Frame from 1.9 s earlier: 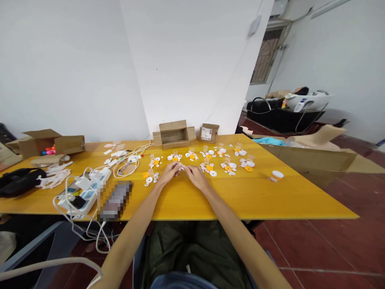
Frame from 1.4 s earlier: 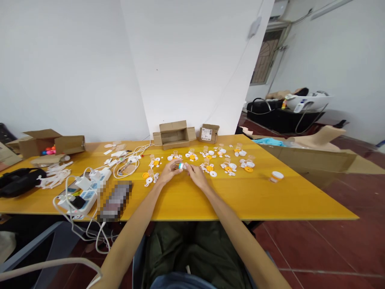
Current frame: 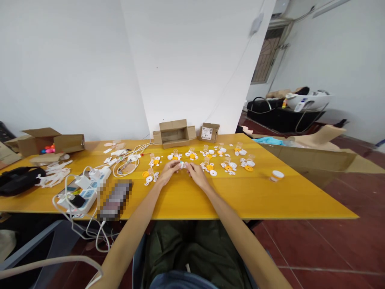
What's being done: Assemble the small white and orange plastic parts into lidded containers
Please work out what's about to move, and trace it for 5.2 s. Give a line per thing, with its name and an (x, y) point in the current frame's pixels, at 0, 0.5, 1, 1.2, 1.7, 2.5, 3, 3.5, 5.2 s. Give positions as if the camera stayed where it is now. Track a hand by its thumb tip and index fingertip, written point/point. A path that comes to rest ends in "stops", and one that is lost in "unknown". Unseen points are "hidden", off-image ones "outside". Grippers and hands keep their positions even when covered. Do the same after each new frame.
small clear container with teal and white lid: (183, 165) (183, 165) (183, 165) (183, 165) (183, 165) (183, 165) (183, 165) (183, 167) (272, 177)
right hand: (184, 162)/(186, 172) (184, 162)/(187, 172) (184, 162)/(186, 172) (184, 162)/(186, 172) (184, 162)/(187, 172) (184, 162)/(187, 172) (184, 162)/(186, 172) (180, 172)/(179, 162) (256, 174)/(282, 164)

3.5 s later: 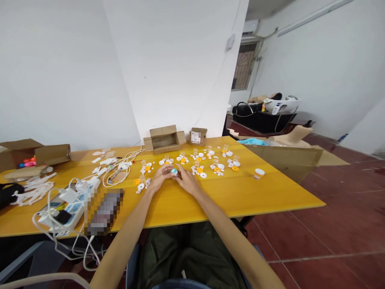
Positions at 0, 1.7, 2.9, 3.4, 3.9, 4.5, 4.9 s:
small clear container with teal and white lid: (174, 173) (256, 176) stops
white plastic disc: (141, 186) (141, 186) (141, 186) (139, 188) (141, 187) (153, 186) (160, 184)
orange plastic disc: (137, 181) (137, 181) hidden hidden hidden (147, 182) (155, 181)
left hand: (176, 175)/(174, 167) (177, 175)/(175, 175) (136, 160)/(140, 161) (136, 159)/(139, 162) (143, 163)/(144, 165) (143, 171)/(143, 175) (143, 176)/(142, 179)
right hand: (173, 178)/(171, 167) (243, 174)/(264, 163) (143, 198)/(142, 173) (135, 198)/(134, 187) (139, 193)/(137, 189) (148, 193)/(146, 188) (156, 190)/(153, 186)

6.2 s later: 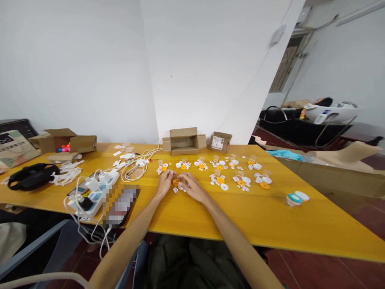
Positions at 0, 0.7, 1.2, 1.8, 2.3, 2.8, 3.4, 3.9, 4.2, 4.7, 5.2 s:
left hand: (175, 171)/(174, 176) (178, 180)/(180, 182) (182, 186)/(184, 185) (184, 188)/(187, 187) (179, 187)/(184, 184) (179, 187)/(184, 185) (178, 188)/(184, 185) (181, 190)/(186, 187) (181, 188)/(185, 189) (177, 188)/(183, 182) (178, 188)/(180, 183)
right hand: (178, 184)/(175, 181) (189, 177)/(189, 175) (188, 179)/(188, 176) (190, 189)/(183, 188) (191, 187)/(186, 188) (188, 187)/(182, 189) (187, 188)/(183, 188) (188, 185)/(184, 188) (189, 185)/(186, 188) (191, 185)/(187, 186) (192, 183)/(187, 185)

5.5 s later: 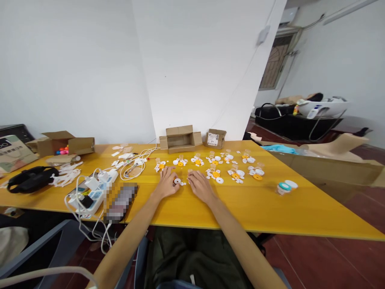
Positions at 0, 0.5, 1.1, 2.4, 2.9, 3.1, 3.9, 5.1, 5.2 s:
left hand: (176, 183)/(178, 181) (181, 184)/(182, 180) (181, 187)/(183, 184) (181, 186)/(182, 182) (172, 178)/(176, 175) (173, 177)/(176, 177) (174, 179)/(177, 180) (175, 175)/(178, 177) (175, 176)/(178, 177)

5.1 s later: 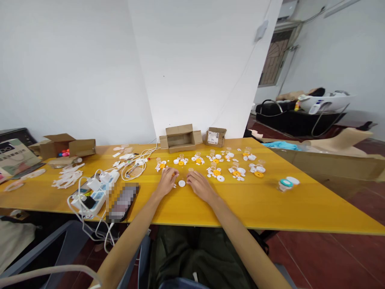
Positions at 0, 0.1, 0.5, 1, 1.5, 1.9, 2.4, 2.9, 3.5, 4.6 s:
left hand: (176, 175)/(179, 176) (176, 175)/(179, 176) (176, 176)/(179, 177) (177, 178)/(180, 179) (180, 181)/(183, 182) (178, 180)/(181, 182) (177, 180)/(180, 181) (172, 178)/(176, 175) (172, 176)/(177, 176) (185, 189)/(183, 183)

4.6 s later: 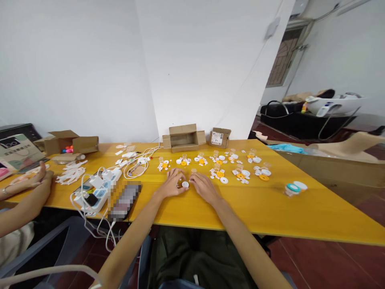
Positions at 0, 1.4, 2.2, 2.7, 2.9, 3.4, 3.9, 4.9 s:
left hand: (187, 189)/(186, 183) (187, 188)/(186, 185) (188, 189)/(188, 185) (187, 189)/(187, 185) (188, 189)/(187, 185) (186, 189)/(188, 184) (180, 180)/(182, 180) (181, 181)/(180, 182)

